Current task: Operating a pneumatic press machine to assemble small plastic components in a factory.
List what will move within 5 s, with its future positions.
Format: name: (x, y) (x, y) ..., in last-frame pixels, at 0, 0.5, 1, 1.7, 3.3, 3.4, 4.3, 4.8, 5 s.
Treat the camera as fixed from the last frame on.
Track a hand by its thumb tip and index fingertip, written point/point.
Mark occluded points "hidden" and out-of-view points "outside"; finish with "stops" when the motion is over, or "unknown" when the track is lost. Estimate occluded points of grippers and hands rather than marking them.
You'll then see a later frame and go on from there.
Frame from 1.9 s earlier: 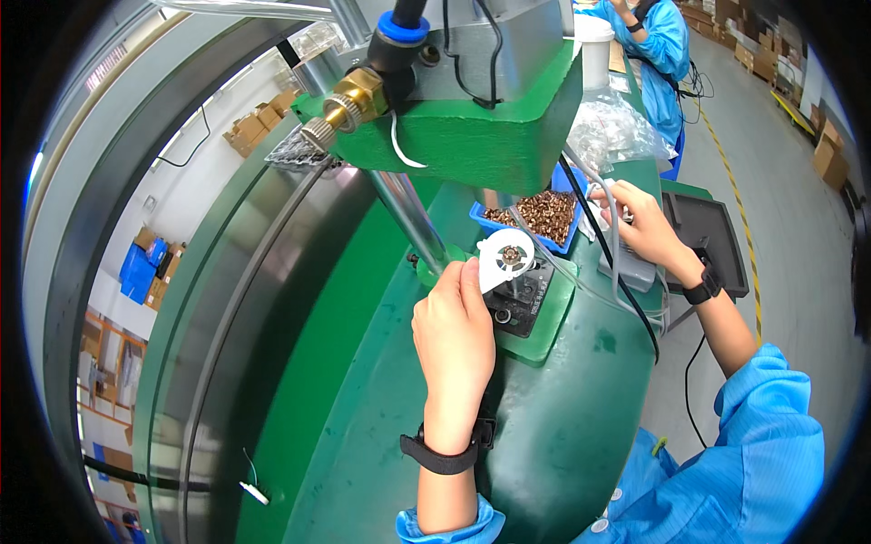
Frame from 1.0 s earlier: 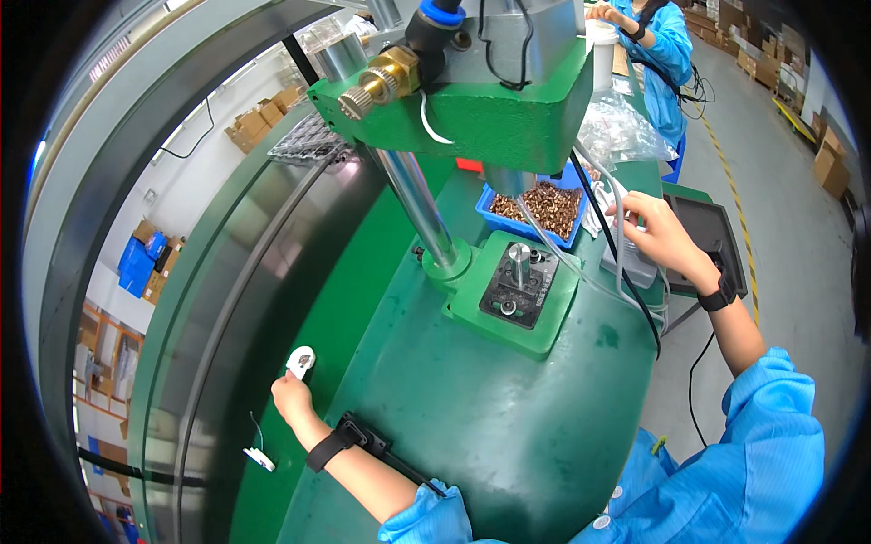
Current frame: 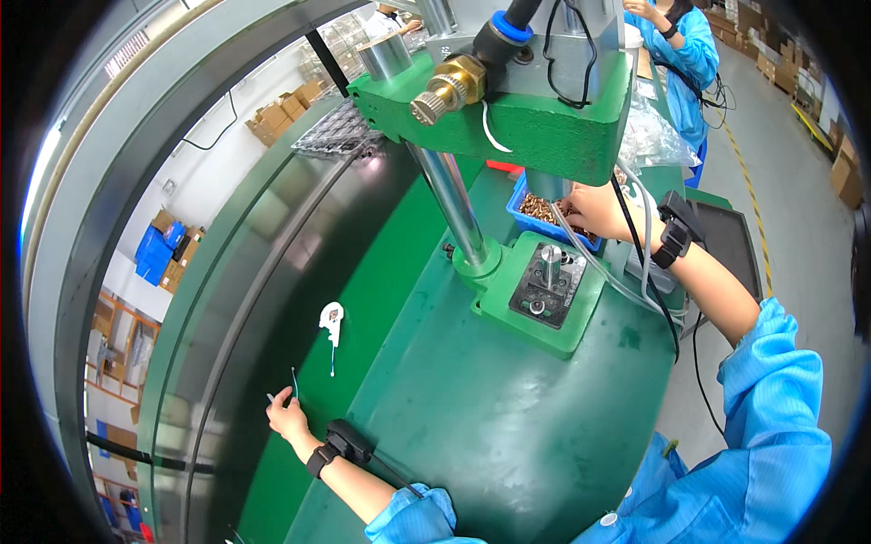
white plastic part with round head: (279, 403) (384, 304) (544, 242) (554, 242) (544, 251) (542, 251) (537, 255) stops
left hand: (295, 399)/(280, 384) (360, 302)/(316, 276) (526, 225)/(511, 243) (524, 231)/(516, 244) (508, 257)/(505, 273) (508, 258)/(505, 275) (510, 262)/(504, 281) (512, 257)/(508, 274) (514, 256)/(511, 272)
right hand: (569, 220)/(573, 210) (568, 214)/(573, 206) (627, 224)/(629, 214) (649, 225)/(654, 218) (560, 246)/(549, 242) (558, 251)/(547, 247) (631, 215)/(626, 190) (573, 221)/(576, 207) (570, 227)/(554, 197)

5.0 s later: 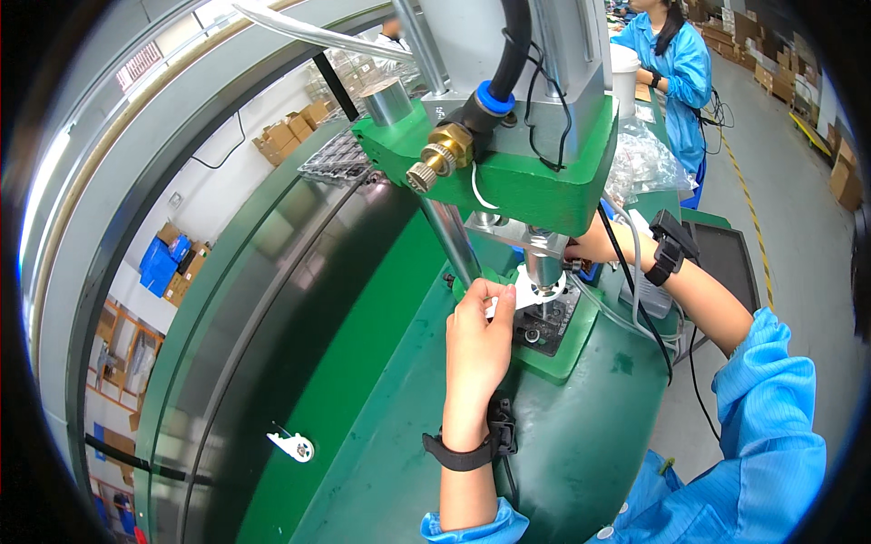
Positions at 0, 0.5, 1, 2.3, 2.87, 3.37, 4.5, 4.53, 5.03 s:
white plastic part with round head: (531, 288) (359, 313) (420, 221) (420, 221) (420, 221) (420, 221) (420, 221) (420, 221) hidden
white plastic part with round head: (294, 446) (294, 446) (312, 409) (551, 268) (567, 272) (552, 272) (573, 278) (575, 277) (561, 280)
left hand: (510, 288)/(507, 302) (346, 331)/(354, 323) (321, 408)/(306, 398) (512, 278)/(512, 287) (520, 283)/(518, 295) (517, 288)/(514, 295) stops
right hand: (567, 255)/(552, 226) (566, 246)/(568, 239) (581, 246)/(576, 239) (626, 257)/(627, 254) (624, 251)/(623, 244) (622, 249)/(618, 242) (601, 236)/(593, 226) (592, 236)/(583, 225) (551, 283)/(538, 278)

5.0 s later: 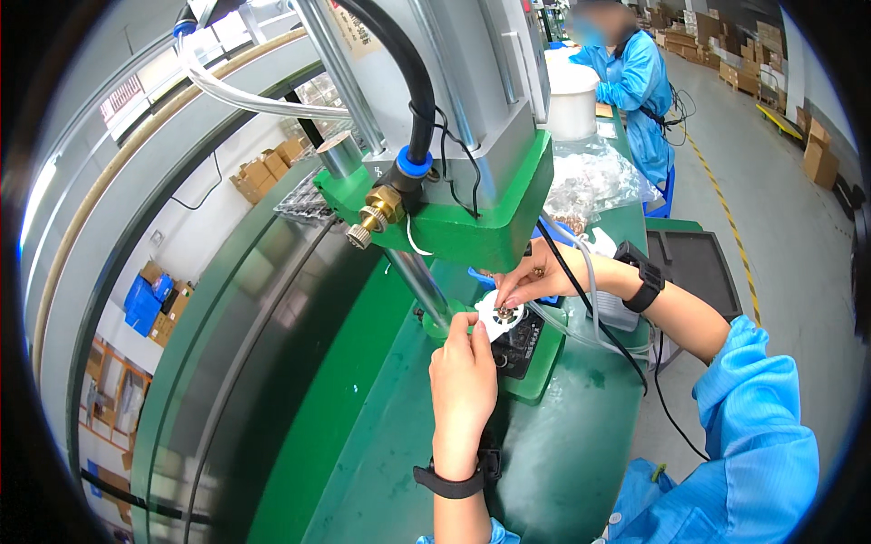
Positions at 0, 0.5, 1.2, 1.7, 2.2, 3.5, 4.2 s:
white plastic part with round head: (497, 314) (501, 313) (499, 319) (497, 311) (326, 384) hidden (357, 332)
white plastic part with round head: hidden hidden (277, 532) (277, 532) (277, 532) (347, 358) (513, 291)
left hand: (479, 323)/(481, 324) (482, 324)/(483, 328) (483, 329)/(482, 334) (479, 320)/(478, 330) (310, 399)/(316, 399) (345, 347)/(338, 340) (485, 286)/(484, 278)
right hand: (513, 311)/(501, 307) (568, 265)/(555, 239) (571, 251)/(566, 238) (531, 281)/(516, 269) (544, 271)/(539, 264) (569, 273)/(564, 260) (575, 273)/(567, 271)

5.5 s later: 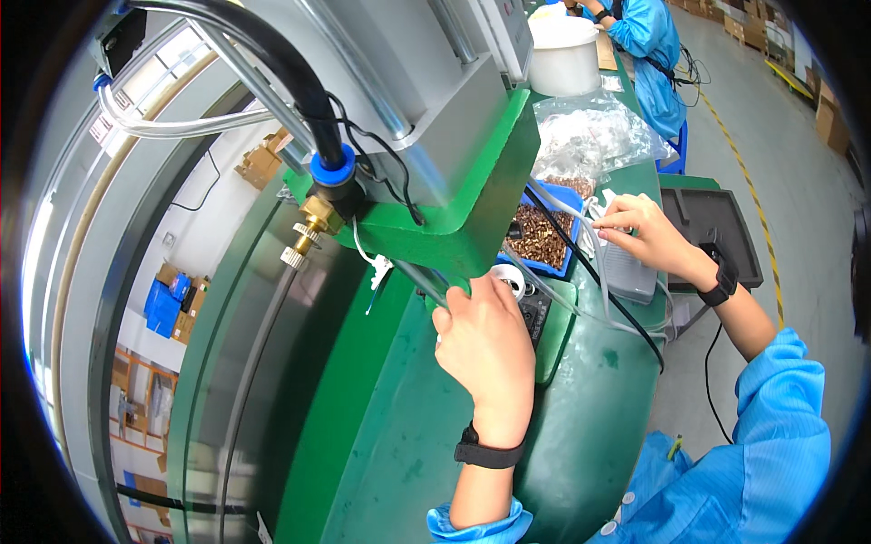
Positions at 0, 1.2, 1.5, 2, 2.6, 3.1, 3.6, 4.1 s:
white plastic part with round head: (506, 282) (491, 303) (491, 302) (494, 296) (495, 296) (494, 293) (495, 301) (439, 276)
left hand: (490, 280)/(480, 292) (460, 303)/(464, 307) (466, 303)/(472, 311) (466, 299)/(468, 313) (468, 298)/(472, 313) (469, 300)/(468, 322) (472, 307)/(474, 327) (407, 294)/(422, 301)
right hand: (605, 237)/(598, 228) (608, 234)/(596, 222) (595, 223)/(586, 213) (515, 280)/(512, 270) (522, 294)/(506, 281) (590, 228)/(577, 204) (539, 235)/(543, 224) (547, 228)/(541, 217)

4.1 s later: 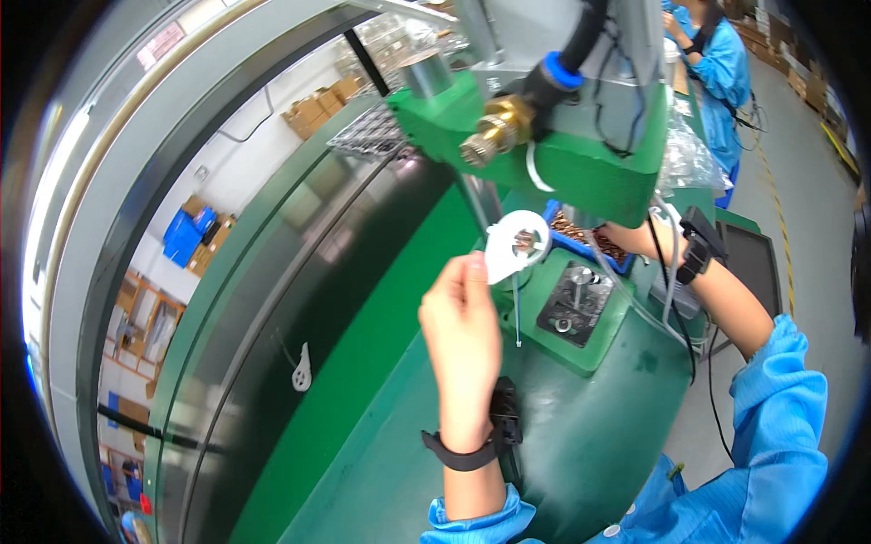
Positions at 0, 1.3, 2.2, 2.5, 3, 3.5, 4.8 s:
white plastic part with round head: (514, 245) (454, 218) (454, 218) (454, 218) hidden hidden hidden
white plastic part with round head: (301, 371) (514, 280) (586, 267) (584, 274) (579, 283) (581, 277) (567, 282)
left hand: (475, 258)/(484, 269) (460, 258)/(461, 266) (542, 274)/(538, 259) (545, 286)/(538, 272) (542, 287)/(541, 289) stops
right hand: (602, 227)/(598, 215) (596, 228)/(587, 213) (637, 235)/(636, 227) (640, 245)/(640, 237) (649, 216)/(646, 205) (584, 264)/(578, 256) (625, 234)/(621, 215)

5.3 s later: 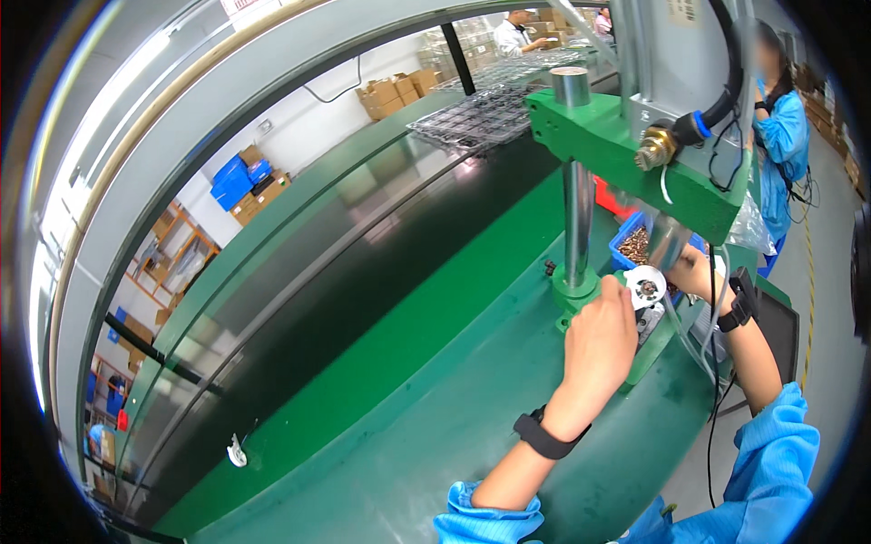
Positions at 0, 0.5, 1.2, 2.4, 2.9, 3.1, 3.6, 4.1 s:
white plastic part with round head: (644, 287) (428, 250) (531, 211) stops
white plastic part with round head: (237, 453) (237, 453) (237, 453) (713, 255) (691, 270) (690, 275) (697, 269) (685, 282)
left hand: (626, 293)/(615, 301) (413, 272)/(418, 270) (308, 342)/(285, 340) (598, 287)/(600, 281) (624, 305)/(622, 302) (620, 313)/(620, 306) (617, 299)/(608, 282) (614, 298)/(606, 302)
right hand: (656, 272)/(658, 265) (650, 271)/(653, 266) (653, 256)/(657, 253) (676, 274)/(677, 260) (682, 283)/(686, 276) (688, 278)/(688, 272) (692, 276)/(691, 270) (694, 266)/(692, 258)

